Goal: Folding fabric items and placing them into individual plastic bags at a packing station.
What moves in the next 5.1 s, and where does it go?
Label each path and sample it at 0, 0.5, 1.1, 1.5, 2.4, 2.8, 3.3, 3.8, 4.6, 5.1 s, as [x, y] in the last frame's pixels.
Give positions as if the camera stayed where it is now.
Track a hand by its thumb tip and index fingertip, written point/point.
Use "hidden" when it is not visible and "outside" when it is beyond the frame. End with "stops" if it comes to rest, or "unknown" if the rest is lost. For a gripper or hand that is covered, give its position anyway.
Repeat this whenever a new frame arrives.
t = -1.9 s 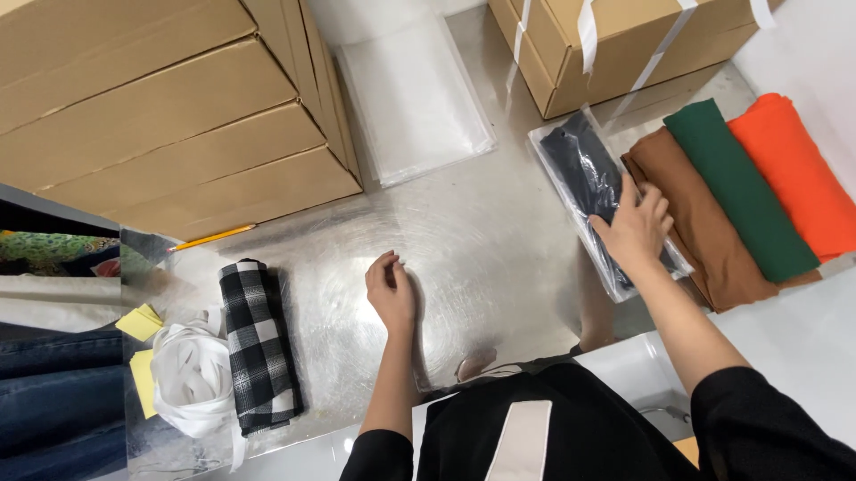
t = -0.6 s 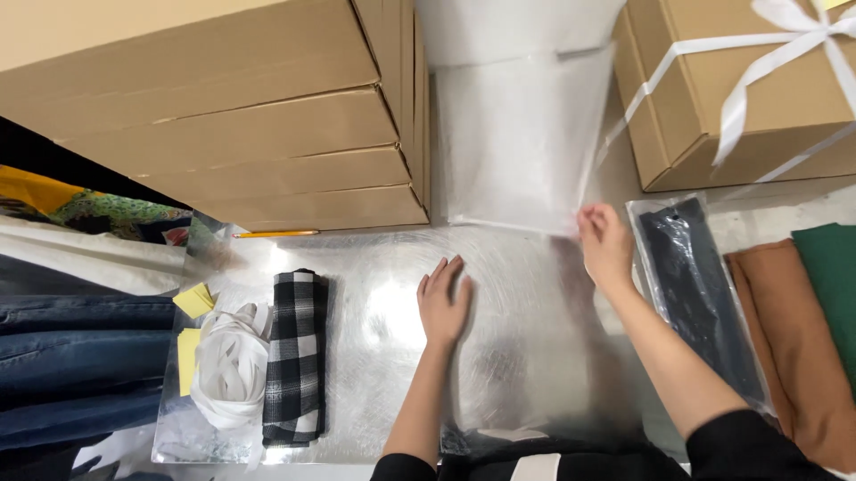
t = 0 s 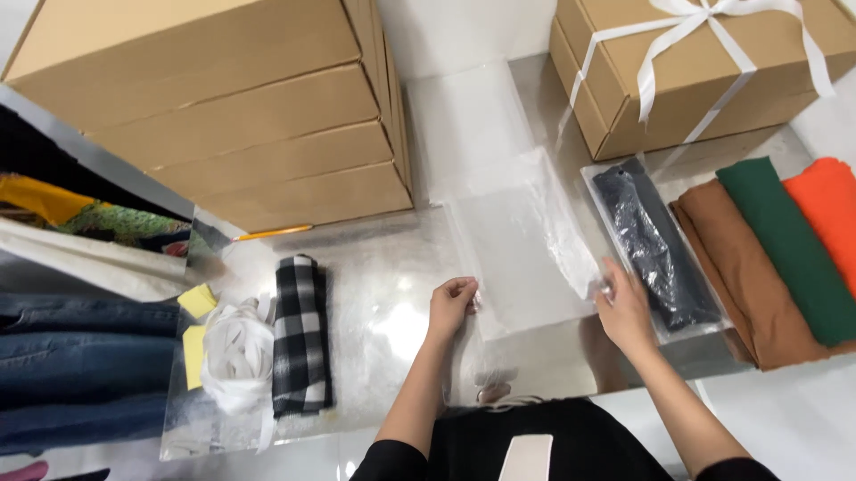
clear plastic bag: [522, 244] [515, 282] [530, 260] [550, 226] [516, 239] [517, 243] [515, 238] [500, 220] [517, 231] [525, 243]
left hand: [476, 285]/[475, 282] [479, 321]/[477, 320] [469, 246]/[457, 241] [491, 133]/[482, 128] [488, 354]/[485, 332] [478, 349]/[479, 345] [470, 340]/[469, 323] [508, 301]/[509, 268] [519, 332]/[514, 295] [522, 333]/[511, 302]
right hand: [594, 295]/[599, 261] [492, 326]/[492, 318] [617, 318]/[621, 312] [574, 341]/[577, 344] [510, 347]/[509, 349] [501, 373]/[494, 362] [550, 325]/[571, 283] [503, 273]/[507, 233] [553, 345]/[551, 319] [724, 309]/[722, 305]

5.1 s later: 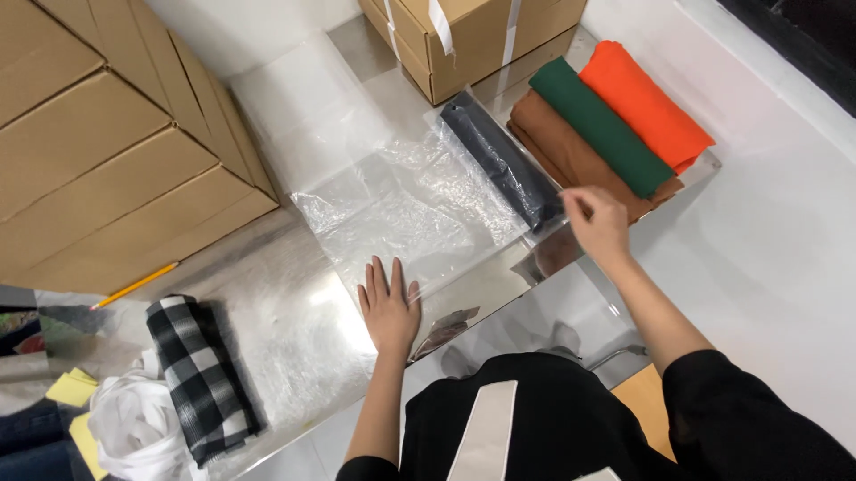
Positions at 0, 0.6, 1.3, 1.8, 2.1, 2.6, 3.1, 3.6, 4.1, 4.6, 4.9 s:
clear plastic bag: [388, 187] [388, 187] [388, 187] [388, 187] [388, 187] [388, 187] [398, 216] [404, 217] [405, 213] [390, 214] [386, 224]
rolled green fabric: [601, 127] [601, 127] [598, 126] [520, 257] [477, 270] [510, 259] [540, 240] [554, 271] [520, 298] [433, 311] [424, 232]
left hand: [417, 285]/[398, 262] [426, 296]/[401, 277] [490, 294]/[440, 266] [489, 213]/[479, 218] [428, 236]/[456, 214] [418, 253]/[411, 243] [441, 321]/[440, 312] [433, 323]/[434, 319] [426, 307]/[432, 282] [381, 331]/[388, 290] [368, 336]/[378, 294]
right hand: [563, 197]/[560, 194] [621, 126]/[627, 105] [588, 132]/[598, 109] [510, 238]/[508, 248] [477, 258]/[475, 249] [475, 245]/[489, 246] [515, 215]/[529, 222] [522, 278]/[530, 271] [488, 291]/[494, 291] [417, 280]/[426, 281] [430, 215]/[441, 223]

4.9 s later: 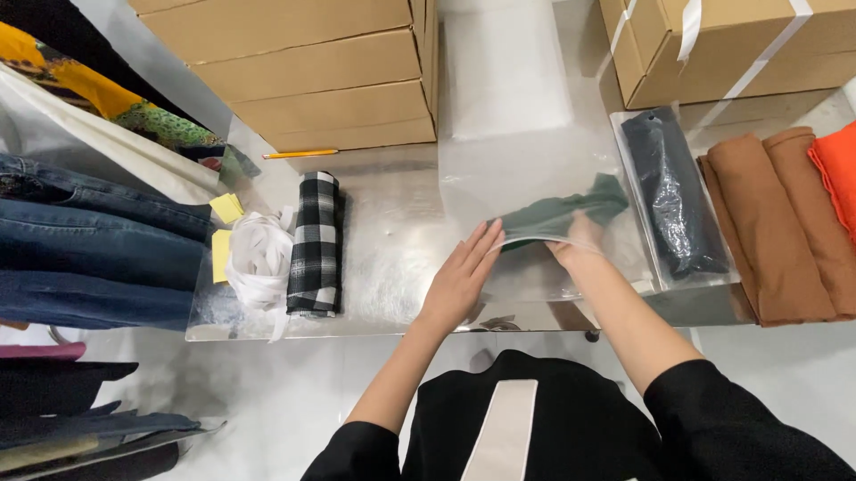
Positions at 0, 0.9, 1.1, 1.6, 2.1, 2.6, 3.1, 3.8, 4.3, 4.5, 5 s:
clear plastic bag: [535, 187] [537, 187] [532, 187] [519, 196] [555, 232] [544, 229] [547, 232] [545, 228] [537, 232] stops
rolled green fabric: [555, 216] [542, 212] [535, 200] [506, 178] [549, 196] [521, 164] [514, 152] stops
left hand: [474, 272]/[507, 239] [485, 265]/[462, 257] [488, 273]/[471, 261] [455, 283]/[449, 272] [494, 285]/[480, 266] [485, 293]/[467, 266] [488, 287]/[473, 272] [472, 269]/[466, 274] [471, 261]/[474, 271] [473, 256]/[482, 271] [457, 270]/[447, 256]
right hand: [572, 202]/[575, 216] [518, 255]/[520, 219] [509, 233]/[511, 207] [488, 206]/[487, 179] [531, 239]/[537, 210] [496, 193]/[501, 171] [472, 192]/[481, 162] [508, 197]/[529, 176] [565, 278]/[583, 251] [569, 282]/[585, 252] [607, 368]/[603, 365]

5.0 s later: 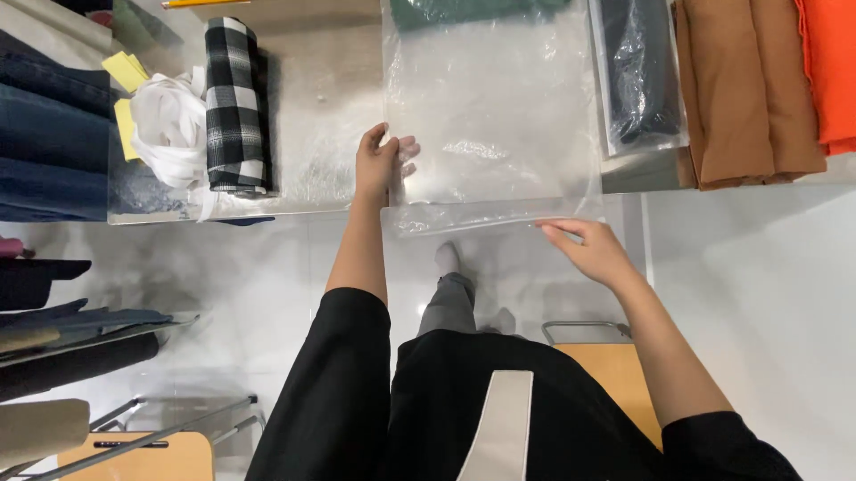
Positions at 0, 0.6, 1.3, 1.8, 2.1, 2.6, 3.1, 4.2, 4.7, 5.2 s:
clear plastic bag: [492, 100] [477, 95] [477, 95] [477, 95] [477, 95] [477, 95] [469, 101] [470, 95] [473, 103] [469, 62]
left hand: [396, 139]/[386, 124] [408, 63]/[392, 38] [441, 51]/[431, 22] [407, 51]/[397, 27] [387, 102]/[376, 73] [390, 167]/[376, 141] [385, 220]/[360, 198] [365, 169]/[360, 165] [372, 121]/[370, 124] outside/[327, 1]
right hand: [540, 230]/[538, 229] [552, 86]/[559, 53] [435, 49]/[439, 19] [524, 51]/[548, 26] [532, 113]/[545, 85] [575, 222]/[575, 204] [565, 232]/[562, 237] [564, 148]/[576, 127] [555, 109]/[561, 112] outside

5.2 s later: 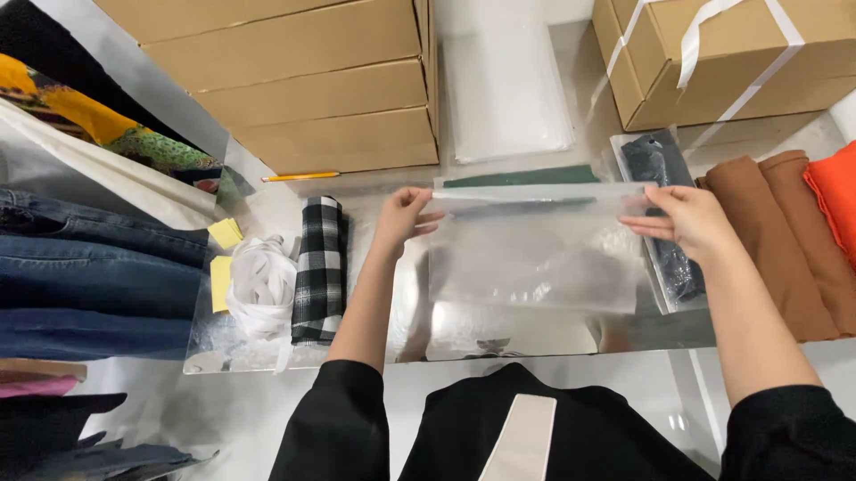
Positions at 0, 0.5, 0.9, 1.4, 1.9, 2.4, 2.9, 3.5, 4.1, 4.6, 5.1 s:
clear plastic bag: [535, 234] [525, 218] [518, 230] [519, 229] [524, 238] [525, 263] [522, 271] [529, 249] [526, 252] [528, 257] [521, 269]
rolled green fabric: [520, 180] [520, 180] [520, 180] [513, 192] [521, 205] [522, 229] [523, 237] [527, 223] [527, 243] [528, 252] [520, 264]
left hand: [430, 192]/[426, 200] [421, 244]/[425, 252] [431, 252]/[422, 251] [443, 219]/[431, 218] [438, 237]/[427, 228] [432, 298]/[423, 273] [436, 265]/[428, 264] [433, 238]/[437, 245] [430, 252]/[433, 259] [432, 261]/[431, 266] [424, 264]/[423, 267]
right hand: [645, 187]/[639, 200] [642, 242]/[628, 251] [609, 232]/[612, 233] [596, 220]/[600, 223] [608, 239]/[608, 241] [612, 289]/[623, 281] [608, 277]/[617, 275] [621, 253]/[618, 259] [621, 279]/[621, 279] [618, 292]/[619, 293] [610, 285]/[617, 268]

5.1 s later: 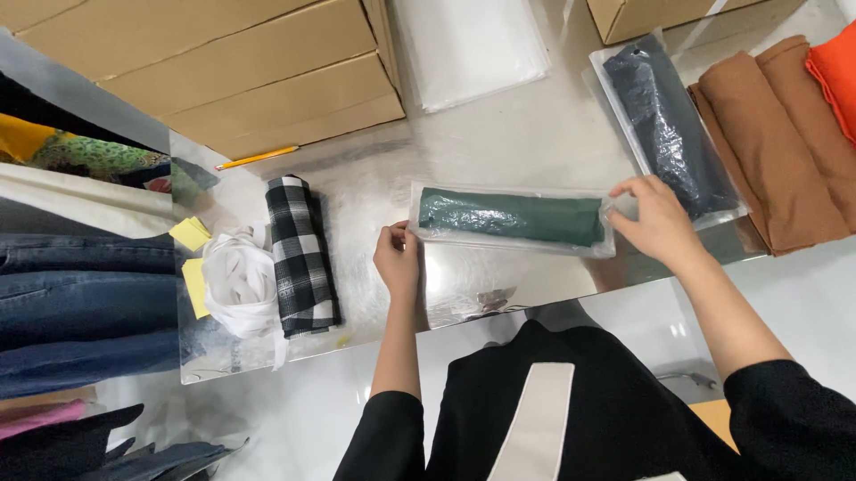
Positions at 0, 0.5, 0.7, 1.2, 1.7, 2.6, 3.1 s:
clear plastic bag: [511, 220] [507, 218] [511, 219] [567, 180] [611, 160] [581, 212] [581, 212]
rolled green fabric: [510, 216] [505, 215] [510, 212] [570, 174] [615, 155] [577, 231] [577, 231]
left hand: [408, 232]/[407, 235] [397, 229]/[404, 229] [398, 219]/[405, 219] [412, 217]/[415, 222] [414, 218]/[419, 223] [353, 249]/[339, 238] [329, 260]/[319, 245]
right hand: [607, 219]/[613, 200] [532, 232]/[540, 183] [547, 242]/[539, 199] [619, 212]/[605, 197] [575, 215]/[571, 193] outside outside

